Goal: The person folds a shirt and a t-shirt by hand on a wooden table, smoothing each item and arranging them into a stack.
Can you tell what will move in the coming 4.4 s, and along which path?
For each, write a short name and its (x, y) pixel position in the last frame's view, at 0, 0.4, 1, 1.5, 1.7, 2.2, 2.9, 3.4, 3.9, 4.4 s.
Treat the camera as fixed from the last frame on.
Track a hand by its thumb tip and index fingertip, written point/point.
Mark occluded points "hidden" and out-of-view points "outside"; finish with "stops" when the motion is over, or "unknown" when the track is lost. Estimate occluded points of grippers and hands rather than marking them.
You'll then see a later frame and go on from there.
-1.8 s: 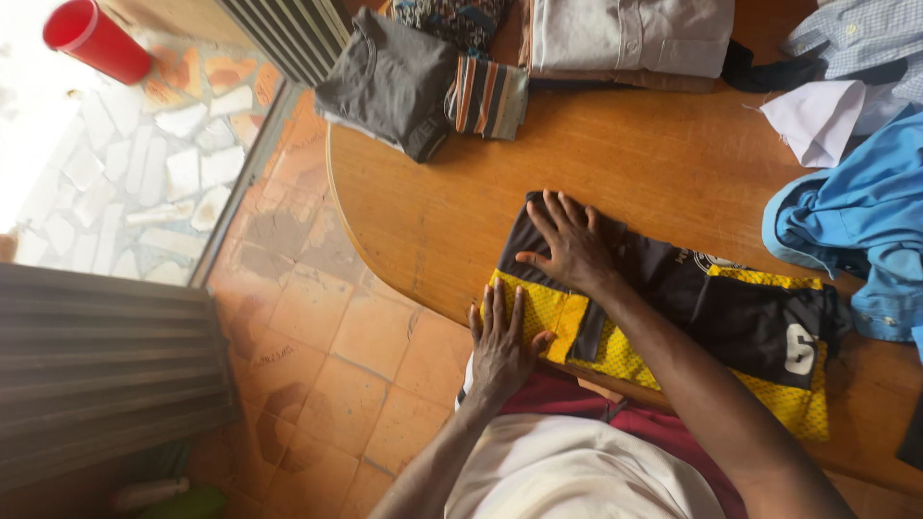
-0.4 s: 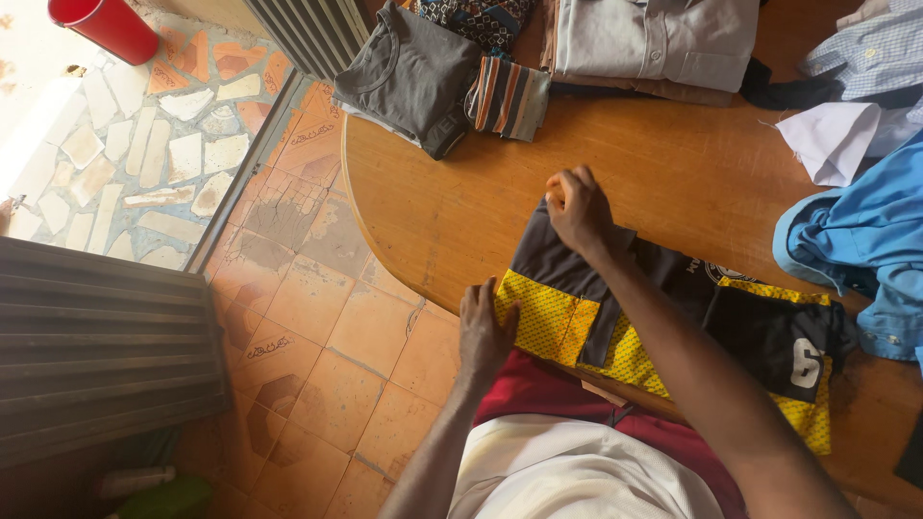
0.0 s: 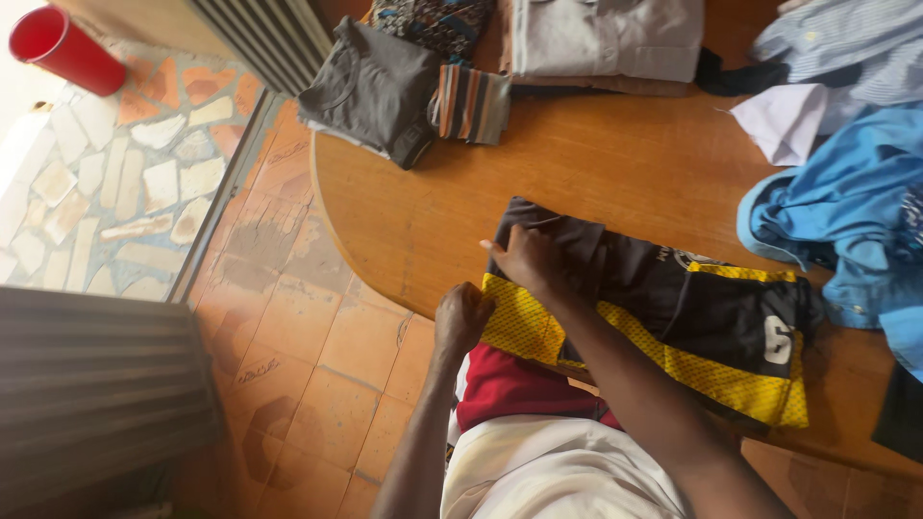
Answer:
black and yellow jersey: (649, 310) (654, 306) (653, 303) (658, 307) (662, 309) (663, 309) (670, 315) (662, 312) (646, 302) (638, 283)
left hand: (493, 300)/(477, 303) (504, 297)/(486, 293) (603, 353)/(585, 308) (571, 338)/(569, 316) (573, 337)/(573, 321) (618, 363)/(607, 336) (545, 297)/(510, 254) (512, 312)/(490, 311) (500, 310)/(483, 316) (595, 334)/(587, 322)
right hand: (486, 244)/(517, 247) (491, 243)/(517, 244) (605, 243)/(626, 239) (579, 245)/(606, 222) (588, 246)/(602, 222) (628, 244)/(652, 223) (558, 263)/(588, 217) (503, 232)/(533, 239) (500, 223)/(515, 222) (613, 206)/(602, 204)

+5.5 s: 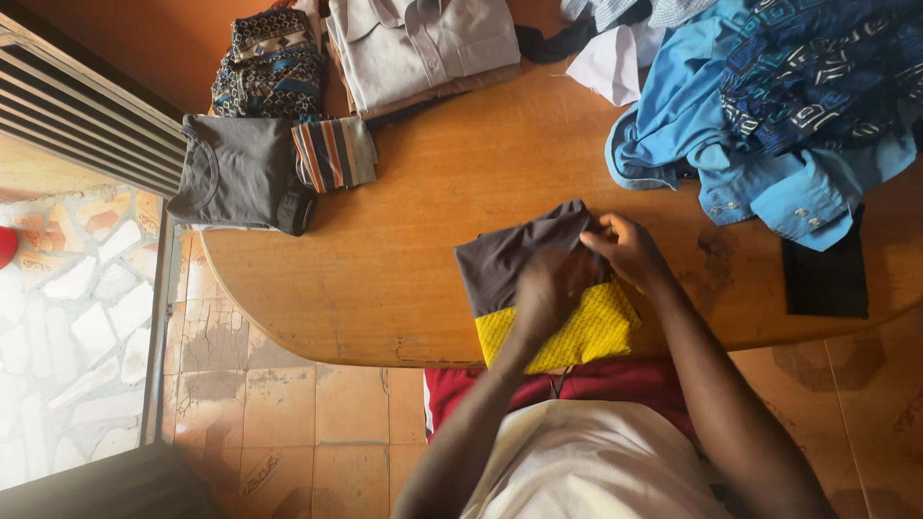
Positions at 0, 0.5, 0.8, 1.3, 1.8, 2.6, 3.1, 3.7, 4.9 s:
left hand: (590, 281)/(590, 262) (580, 192)/(568, 200) (588, 190)/(562, 195) (504, 236)/(485, 230) (480, 244)/(477, 235) (450, 241)/(444, 243) (475, 246)/(470, 243) (516, 280)/(473, 245) (603, 337)/(582, 295)
right hand: (585, 237)/(596, 234) (592, 244)/(601, 241) (595, 246)/(607, 242) (592, 332)/(619, 289) (616, 308)/(616, 276) (543, 283)/(554, 247) (541, 272)/(554, 230) (561, 242)/(565, 209) (616, 296)/(639, 286)

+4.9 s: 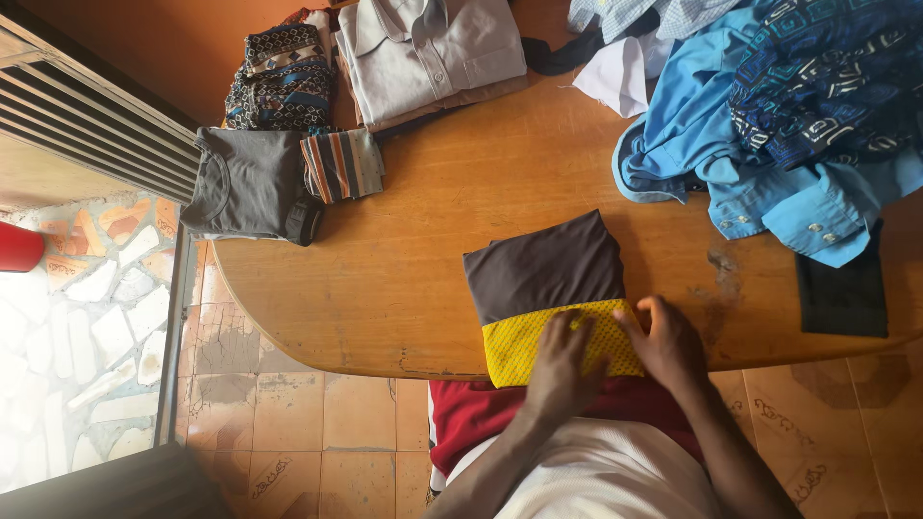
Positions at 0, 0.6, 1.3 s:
black and yellow jersey: (552, 298) (552, 300) (562, 347)
left hand: (604, 356)/(584, 313) (590, 349)/(584, 313) (508, 341)/(517, 323)
right hand: (619, 314)/(642, 305) (623, 326)/(625, 285) (640, 315)/(610, 302)

